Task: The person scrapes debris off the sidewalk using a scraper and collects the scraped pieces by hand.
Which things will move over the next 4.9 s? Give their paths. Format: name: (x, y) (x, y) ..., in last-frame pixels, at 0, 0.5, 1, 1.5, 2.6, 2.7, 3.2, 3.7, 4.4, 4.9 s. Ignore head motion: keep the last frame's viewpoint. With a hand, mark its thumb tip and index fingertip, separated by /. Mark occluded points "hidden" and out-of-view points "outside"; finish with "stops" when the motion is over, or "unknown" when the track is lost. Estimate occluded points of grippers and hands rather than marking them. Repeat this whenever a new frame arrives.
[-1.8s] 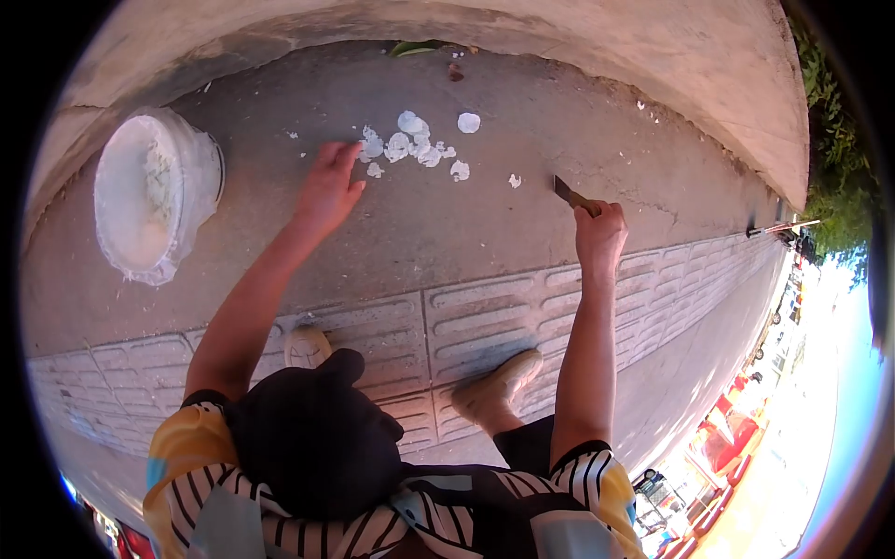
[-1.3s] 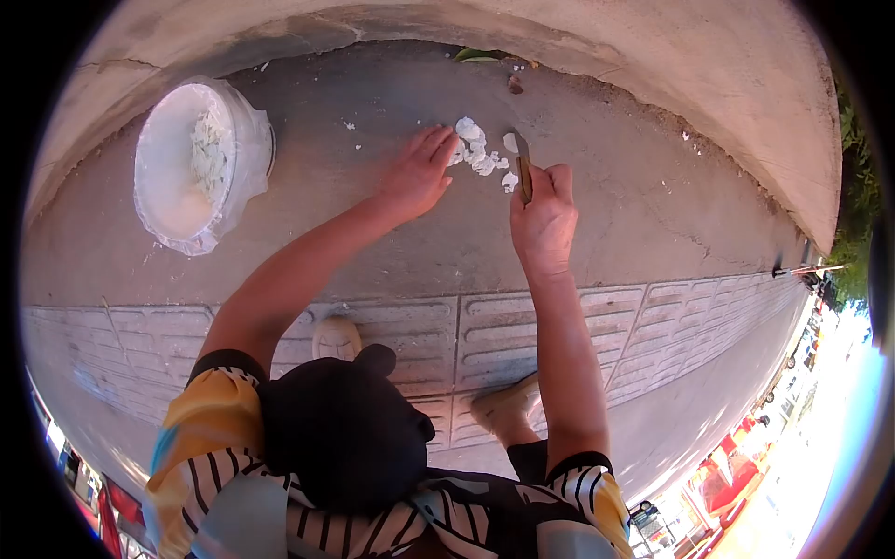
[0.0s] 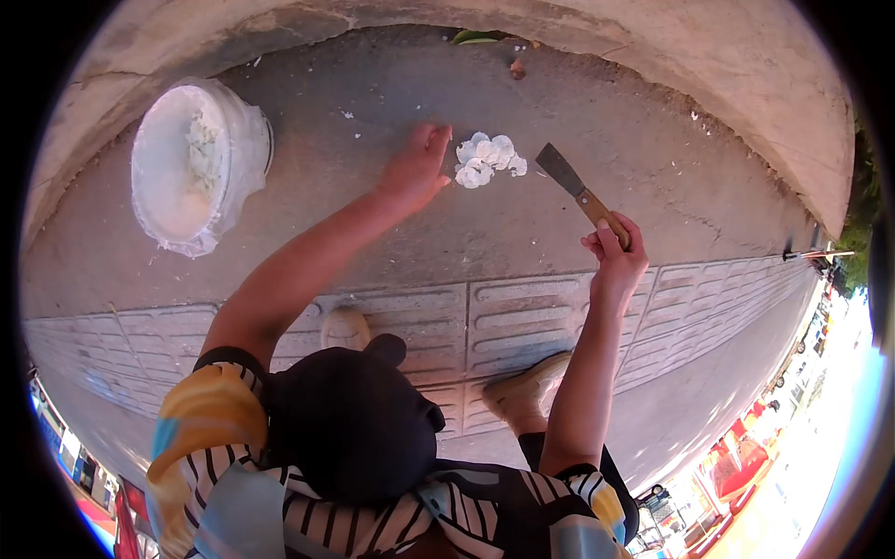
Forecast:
wooden-handled metal scraper: (585, 197) (563, 198) (562, 204) (538, 195) (578, 139) (570, 150) (573, 225) (540, 206) (520, 199) (285, 149)
pile of white debris flakes: (485, 158) (503, 157) (505, 164) (503, 163) (490, 159) (490, 159) (493, 169) (495, 173) (474, 174) (199, 163)
left hand: (444, 180)/(449, 131) (479, 174)/(494, 132) (484, 182)/(499, 140) (488, 184)/(493, 146) (416, 181)/(414, 148) (439, 190)/(446, 157) (466, 185)/(483, 147) (481, 172)/(486, 159) (431, 145)/(432, 119) (407, 153)/(406, 143)
right hand: (605, 221)/(608, 213) (586, 212)/(581, 211) (585, 218)/(580, 215) (562, 207)/(557, 202) (592, 171)/(604, 147) (581, 175)/(586, 151) (597, 247)/(597, 242) (564, 220)/(561, 219) (550, 211)/(546, 208) (320, 153)/(324, 139)

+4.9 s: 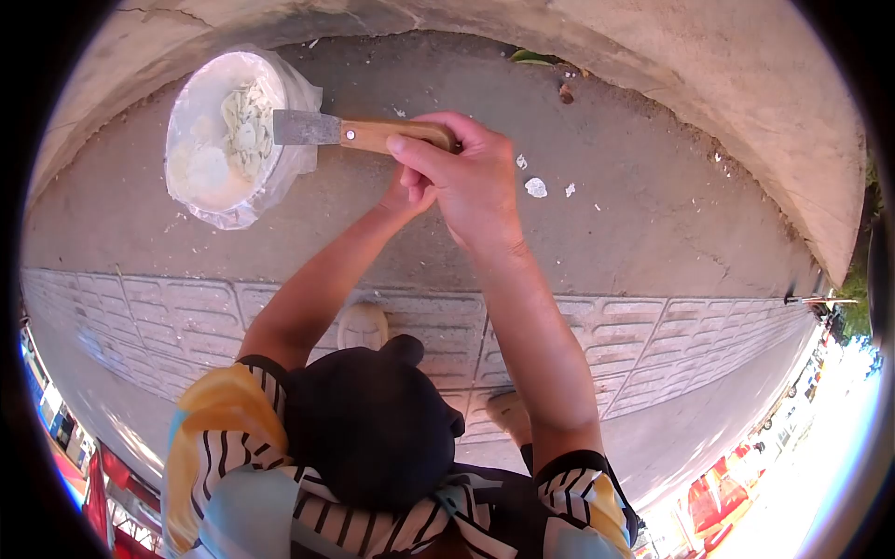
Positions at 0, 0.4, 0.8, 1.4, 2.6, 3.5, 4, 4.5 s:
wooden-handled metal scraper: (361, 134) (624, 240) (602, 237) (573, 227) (357, 132) (455, 150) (400, 131) (490, 161)
left hand: (454, 159)/(453, 150) (492, 170)/(505, 149) (509, 190)/(523, 160) (507, 205)/(529, 182) (457, 184)/(459, 156) (386, 143)/(393, 121) (380, 200)/(377, 196) (228, 198)/(270, 182)
right hand: (398, 146)/(400, 133) (623, 255)/(636, 243) (614, 260)/(623, 254) (599, 243)/(596, 241) (406, 153)/(415, 115) (491, 162)/(492, 160) (471, 149)/(463, 134) (534, 186)/(533, 178)

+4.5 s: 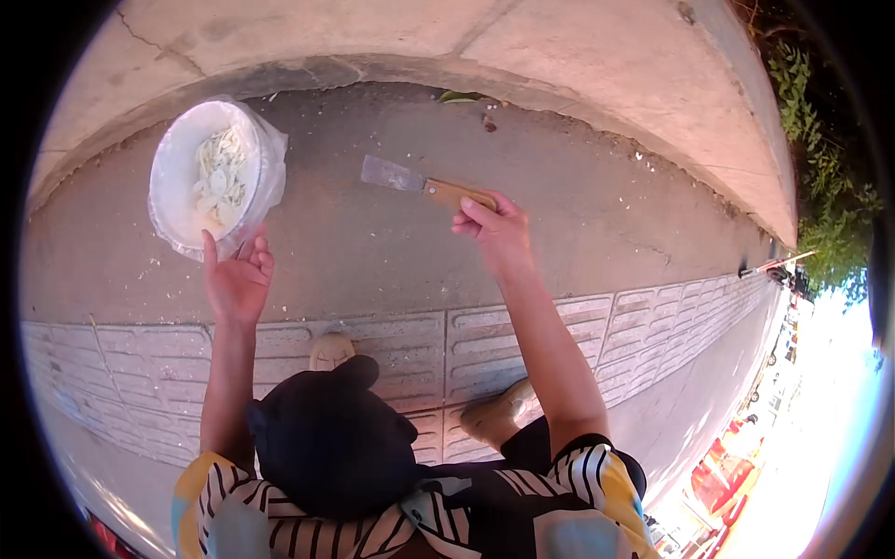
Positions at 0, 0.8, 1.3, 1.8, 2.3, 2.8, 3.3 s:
wooden-handled metal scraper: (428, 186) (673, 407) (651, 234) (640, 186) (638, 177) stops
white bucket with plastic liner: (215, 177) (506, 188) (535, 189) stops
pile of white debris flakes: (220, 179) (498, 180) (522, 183) stops
left hand: (209, 233)/(244, 220) (473, 212)/(473, 212) (461, 217)/(433, 218) (388, 274)/(373, 274) (386, 280)/(373, 278) stops
right hand: (465, 201)/(465, 195) (672, 450)/(679, 469) (651, 249)/(646, 246) (639, 200)/(634, 198) (635, 191)/(631, 189) stops

